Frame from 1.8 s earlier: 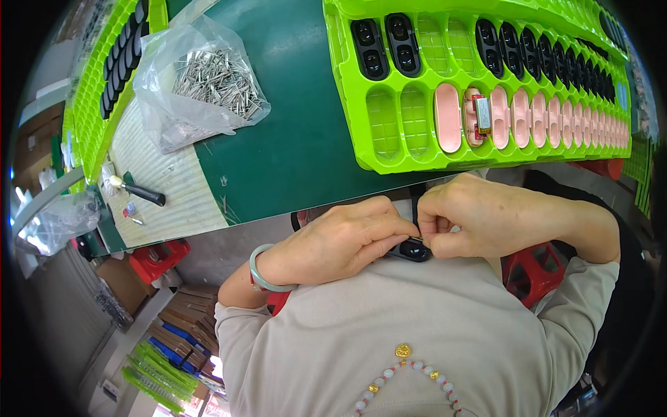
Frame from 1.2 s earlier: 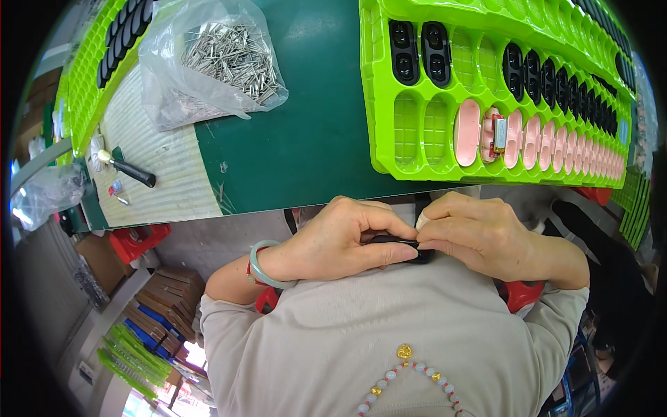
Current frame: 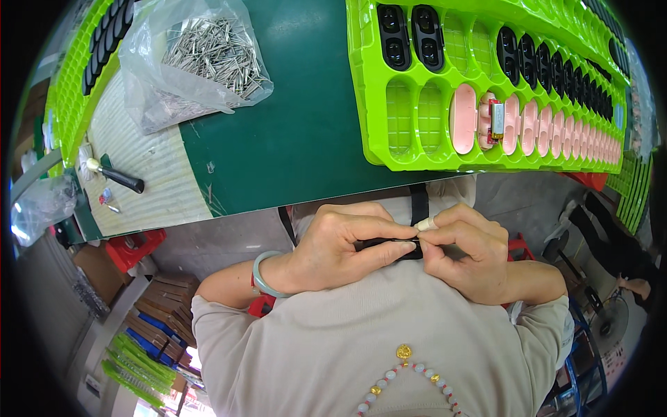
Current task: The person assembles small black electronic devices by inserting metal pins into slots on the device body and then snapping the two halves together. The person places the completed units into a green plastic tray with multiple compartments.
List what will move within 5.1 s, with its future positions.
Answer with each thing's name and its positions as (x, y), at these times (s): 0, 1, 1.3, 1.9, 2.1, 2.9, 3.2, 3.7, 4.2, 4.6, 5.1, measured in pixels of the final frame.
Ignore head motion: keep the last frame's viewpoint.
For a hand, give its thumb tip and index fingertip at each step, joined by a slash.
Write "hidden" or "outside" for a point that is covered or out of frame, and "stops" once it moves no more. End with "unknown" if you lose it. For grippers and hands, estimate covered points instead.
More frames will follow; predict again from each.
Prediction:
black earbud case lid: (394, 248) (406, 238) (405, 239) (404, 237) (410, 228) (416, 230) (417, 230) (425, 227) (529, 155) (602, 165) (613, 180)
small metal pin: (416, 239) (422, 221) (421, 222) (420, 221) hidden hidden hidden hidden hidden hidden hidden
left hand: (404, 250)/(411, 234) (384, 235)/(412, 217) (380, 231)/(408, 217) (380, 229)/(408, 214) (392, 230)/(418, 210) (399, 229)/(420, 210) unknown
right hand: (426, 246)/(430, 238) (435, 235)/(433, 219) (435, 235)/(432, 221) (434, 234)/(430, 219) (441, 225)/(440, 209) (443, 223)/(442, 210) (443, 225)/(445, 212) (446, 229)/(455, 196) (521, 177)/(525, 131) (606, 181)/(600, 154) (618, 200)/(610, 161)

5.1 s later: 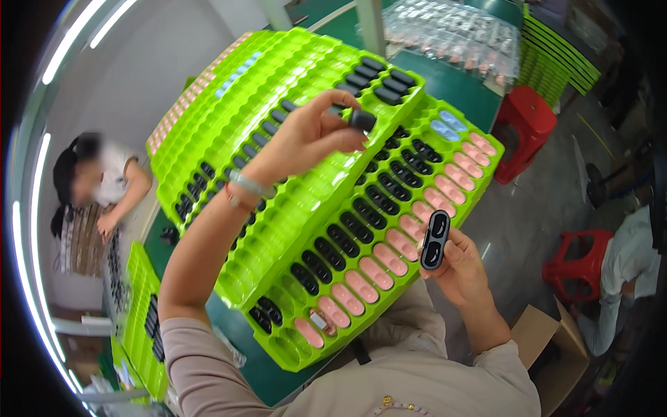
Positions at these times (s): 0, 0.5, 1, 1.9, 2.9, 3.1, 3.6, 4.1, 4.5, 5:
black earbud case lid: (435, 240) (305, 348) (297, 368) (300, 363) (302, 368) (301, 368) (236, 345) (171, 299) (159, 254) (161, 258)
black earbud case body: (361, 120) (281, 361) (290, 371) (294, 369) (295, 372) (293, 375) (247, 355) (181, 302) (163, 259) (163, 265)
left hand: (359, 137)/(360, 106) (267, 367)/(276, 344) (277, 382)/(284, 363) (287, 381)/(288, 363) (291, 382)/(288, 364) (283, 382)/(287, 362) (237, 361)/(237, 344) (256, 368)/(230, 347) (234, 351)/(230, 349) (226, 351)/(223, 349)
right hand: (454, 244)/(425, 227) (309, 355)/(293, 341) (294, 377)/(290, 363) (297, 377)/(296, 362) (296, 378)/(301, 365) (293, 374)/(297, 366) (254, 372)/(231, 350) (183, 300)/(184, 288) (165, 257)/(164, 248) (164, 261)/(163, 251)

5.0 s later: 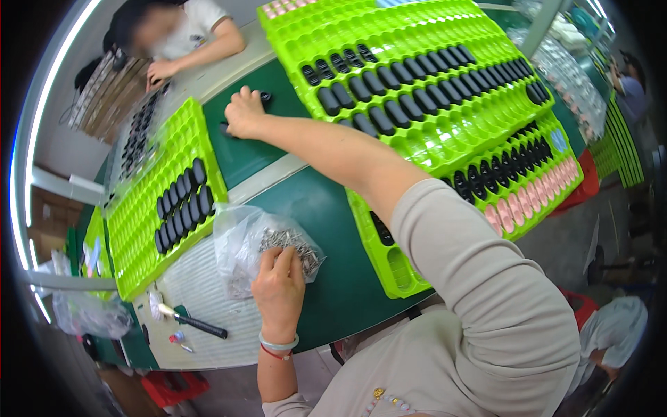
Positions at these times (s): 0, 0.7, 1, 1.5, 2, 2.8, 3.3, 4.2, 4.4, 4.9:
black earbud case lid: (400, 217) (400, 217) (400, 217) (400, 217) (411, 227) (417, 297) (418, 313) (418, 314) (418, 318) (423, 332)
small metal pin: hidden (424, 258) (436, 265) (440, 249) (453, 244) (443, 279) (436, 303) (437, 304) (436, 308) (433, 322)
left hand: (296, 255)/(293, 251) (408, 259)/(416, 255) (425, 269)/(429, 263) (419, 252)/(425, 231) (395, 227)/(406, 217) (423, 312)/(420, 286) (425, 327)/(426, 301) (428, 328)/(428, 304) (429, 333)/(428, 309) (428, 350)/(427, 324)
right hand: (231, 125)/(235, 115) (434, 261)/(436, 250) (444, 269)/(442, 262) (450, 251)/(444, 253) (460, 246)/(455, 247) (451, 279)/(450, 277) (446, 300)/(443, 299) (447, 302)/(443, 301) (446, 305)/(446, 312) (444, 320)/(446, 316)

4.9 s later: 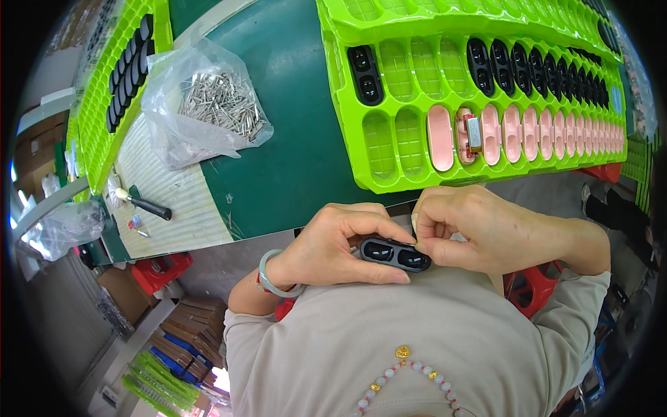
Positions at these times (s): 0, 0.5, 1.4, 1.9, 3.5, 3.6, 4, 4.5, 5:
black earbud case lid: (395, 254) (398, 273) (398, 264) (407, 230) (529, 153) (529, 153) (525, 145) (488, 173) (427, 198)
black earbud case body: outside outside outside outside outside outside outside (414, 160) (383, 199)
small metal pin: (413, 245) (416, 265) hidden hidden hidden hidden hidden hidden hidden
left hand: (396, 281)/(404, 244) (401, 300)/(409, 267) (400, 287)/(407, 256) (379, 226)/(405, 208) outside outside outside (387, 145)/(396, 95) (371, 213)/(385, 157)
right hand: (429, 248)/(433, 241) (430, 268)/(423, 256) (431, 270)/(421, 239) (422, 245)/(426, 207) (536, 159)/(524, 128) (539, 162)/(524, 130) (527, 157)/(517, 125) (498, 188)/(473, 147) (433, 215)/(421, 181)

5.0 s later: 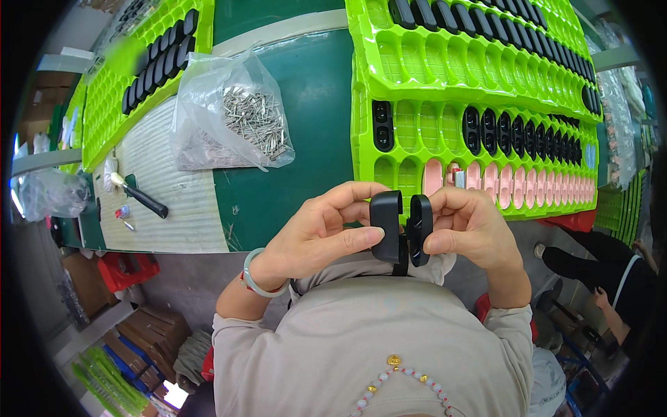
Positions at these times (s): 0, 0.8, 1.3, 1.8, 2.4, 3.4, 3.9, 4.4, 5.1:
black earbud case lid: (419, 229) (408, 231) (408, 229) (413, 230) (411, 231) (417, 235) (348, 127) outside outside
black earbud case body: (386, 225) (390, 228) (391, 230) (393, 231) (387, 232) (388, 240) (333, 157) outside outside
left hand: (373, 237)/(388, 193) (396, 250)/(398, 214) (396, 247)/(399, 218) (397, 245)/(400, 217) (390, 242)/(395, 217) (382, 247)/(393, 215) (338, 159)/(343, 130) (364, 201)/(363, 163) (270, 137)/(266, 138)
right hand: (423, 243)/(415, 215) (407, 250)/(414, 225) (410, 246)/(412, 224) (414, 246)/(416, 225) (412, 245)/(413, 226) (419, 242)/(404, 231) (395, 201)/(390, 163) outside outside

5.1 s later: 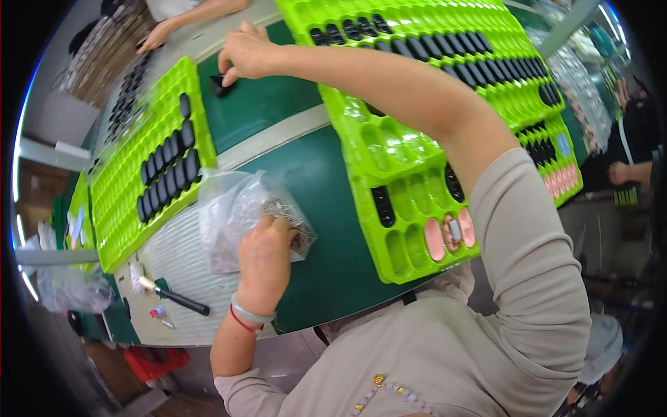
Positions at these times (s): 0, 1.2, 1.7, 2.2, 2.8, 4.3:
black earbud case lid: (224, 80) (260, 85) (260, 85) (260, 85) hidden hidden
black earbud case lid: (382, 206) (382, 206) (403, 233) (423, 260) (414, 328) (416, 331)
black earbud case body: (218, 87) (253, 92) (253, 92) (253, 92) hidden hidden
small metal pin: hidden (418, 258) (437, 243) (458, 245) (424, 317) (425, 324)
left hand: (291, 234)/(288, 236) (409, 260)/(398, 240) (377, 218)/(383, 208) (402, 264)/(411, 252) (403, 319)/(416, 321) (415, 332)/(418, 326)
right hand: (229, 87)/(227, 73) (426, 260)/(416, 259) (443, 242)/(440, 249) (464, 243)/(463, 247) (433, 318)/(435, 316) (440, 327)/(431, 320)

